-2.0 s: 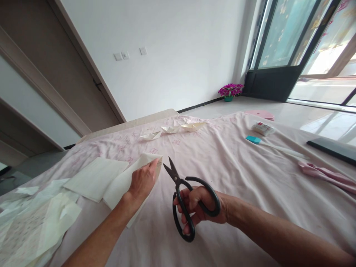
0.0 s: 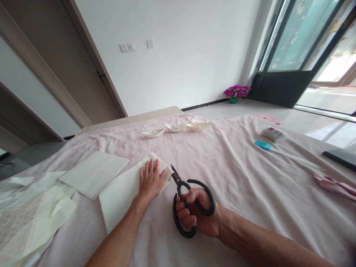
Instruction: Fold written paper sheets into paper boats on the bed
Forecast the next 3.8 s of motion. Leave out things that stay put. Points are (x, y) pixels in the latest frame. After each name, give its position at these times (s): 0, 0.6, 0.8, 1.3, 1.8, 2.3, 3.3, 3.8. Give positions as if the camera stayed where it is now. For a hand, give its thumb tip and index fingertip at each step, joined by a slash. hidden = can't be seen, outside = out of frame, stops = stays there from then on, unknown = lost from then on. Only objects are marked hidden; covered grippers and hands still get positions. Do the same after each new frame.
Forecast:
large black scissors: (185, 191) (186, 203) (185, 204) (181, 205) (184, 210) (181, 209) (185, 210) (185, 210)
cream paper sheet with handwriting: (131, 190) (138, 191) (134, 198) (134, 194) (132, 195) (134, 201) (136, 206) (139, 207)
blank cream paper sheet: (127, 193) (135, 194) (131, 201) (131, 197) (130, 198) (132, 204) (133, 208) (136, 211)
left hand: (165, 171)/(158, 160) (143, 154)/(146, 153) (139, 155)/(141, 157) (128, 155)/(130, 155) (122, 149)/(129, 148) (129, 152)/(133, 155) (135, 155)/(140, 159) (138, 156)/(142, 162)
right hand: (191, 202)/(180, 200) (195, 228)/(186, 221) (198, 238)/(186, 227) (201, 247)/(184, 230) outside/(188, 242) (196, 255)/(182, 233) (201, 248)/(186, 229) (202, 251)/(184, 228)

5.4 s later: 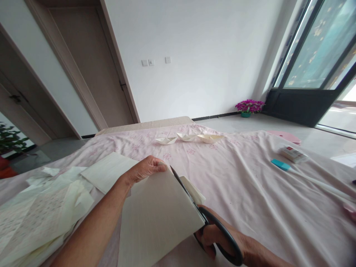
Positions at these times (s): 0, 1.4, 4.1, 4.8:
large black scissors: (205, 215) (205, 209) (274, 186) (274, 186)
cream paper sheet with handwriting: (188, 194) (194, 186) (147, 174) (147, 181)
blank cream paper sheet: (156, 218) (162, 215) (140, 176) (131, 192)
left hand: (167, 169)/(169, 174) (167, 169)/(167, 176) (117, 159)/(120, 156) (113, 169)/(120, 168)
right hand: (210, 249)/(206, 243) (208, 238)/(208, 243) (237, 185)/(235, 181) (147, 178)/(153, 180)

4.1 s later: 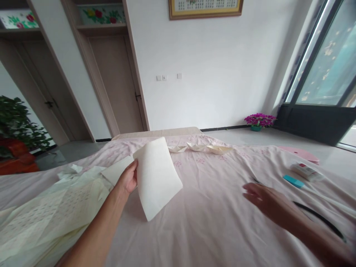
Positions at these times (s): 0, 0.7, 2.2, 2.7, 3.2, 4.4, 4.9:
large black scissors: (303, 208) (303, 208) (303, 208) (303, 208) (303, 208) (303, 208) (286, 196)
cream paper sheet with handwriting: (161, 178) (161, 184) (176, 192) (172, 184) (169, 184) (185, 194) (192, 207)
blank cream paper sheet: (157, 178) (150, 193) (147, 209) (138, 197) (124, 183) stops
left hand: (137, 161)/(140, 159) (132, 170)/(137, 170) (131, 172)/(138, 171) (123, 173)/(121, 171) (108, 173)/(91, 166) (174, 210)/(180, 195) (178, 217)/(186, 206)
right hand: (247, 195)/(245, 192) (163, 181)/(167, 184) (172, 175)/(174, 180) (178, 173)/(177, 175) (182, 178)/(180, 171) (234, 189)/(229, 178) (287, 197)/(277, 186)

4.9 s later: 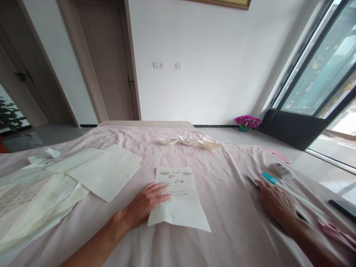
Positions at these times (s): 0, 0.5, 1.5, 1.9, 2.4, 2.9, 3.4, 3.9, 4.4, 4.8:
large black scissors: (261, 191) (274, 204) stops
cream paper sheet with handwriting: (177, 197) (178, 201) (176, 180) (175, 179) (174, 182) (174, 182) (174, 182) (177, 183) (178, 181) (185, 183)
left hand: (162, 206)/(171, 196) (160, 203)/(171, 190) (159, 184)/(158, 190) (157, 182)/(156, 173) (155, 186)/(160, 178) (158, 184)/(161, 178) (157, 184)/(161, 179) (171, 176)/(174, 169) (170, 171)/(168, 171) (175, 173)/(174, 166)
right hand: (264, 191)/(256, 181) (181, 183)/(177, 172) (190, 185)/(187, 187) (192, 179)/(192, 166) (192, 183)/(187, 175) (193, 182)/(187, 176) (193, 184)/(188, 176) (193, 184)/(188, 177) (193, 179)/(197, 166) (196, 169)/(197, 174)

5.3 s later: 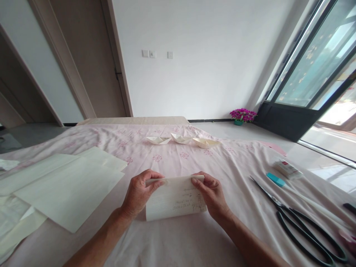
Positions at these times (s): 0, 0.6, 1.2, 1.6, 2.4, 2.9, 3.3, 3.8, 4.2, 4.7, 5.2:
cream paper sheet with handwriting: (176, 198) (176, 200) (181, 202) (178, 200) (171, 203) (172, 205) (174, 199) (167, 196) (166, 202) (163, 187) (164, 187)
left hand: (163, 180)/(161, 179) (158, 186)/(164, 183) (177, 201)/(174, 185) (177, 205)/(172, 185) (159, 207)/(157, 188) (173, 238)/(175, 216) (158, 203)/(166, 197) (149, 194)/(161, 184) (149, 206)/(159, 202) (151, 202)/(147, 208) (149, 194)/(148, 187)
right hand: (194, 179)/(193, 183) (191, 181)/(188, 183) (191, 182)/(188, 183) (183, 180)/(180, 169) (186, 198)/(189, 181) (179, 189)/(183, 179) (193, 185)/(194, 191) (183, 187)/(172, 180) (182, 199)/(173, 198) (178, 191)/(181, 197) (178, 185)/(180, 187)

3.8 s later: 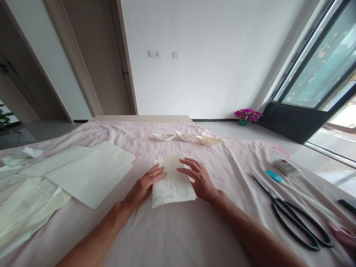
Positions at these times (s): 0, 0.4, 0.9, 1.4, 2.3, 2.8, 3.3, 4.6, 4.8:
cream paper sheet with handwriting: (172, 183) (171, 189) (169, 177) (169, 177) (168, 178) (169, 178) (169, 177) (176, 175) (164, 178)
left hand: (157, 181)/(167, 174) (156, 191)/(165, 188) (158, 188)/(154, 193) (156, 182)/(155, 177) (156, 181)/(159, 174) (154, 181)/(159, 176) (153, 181)/(159, 174) (162, 187)/(167, 173) (161, 186)/(162, 173)
right hand: (187, 176)/(177, 170) (185, 187)/(178, 186) (182, 180)/(184, 186) (182, 176)/(184, 178) (180, 176)/(178, 173) (180, 175)/(178, 173) (179, 175)/(178, 172) (161, 181)/(163, 169) (164, 182)/(165, 170)

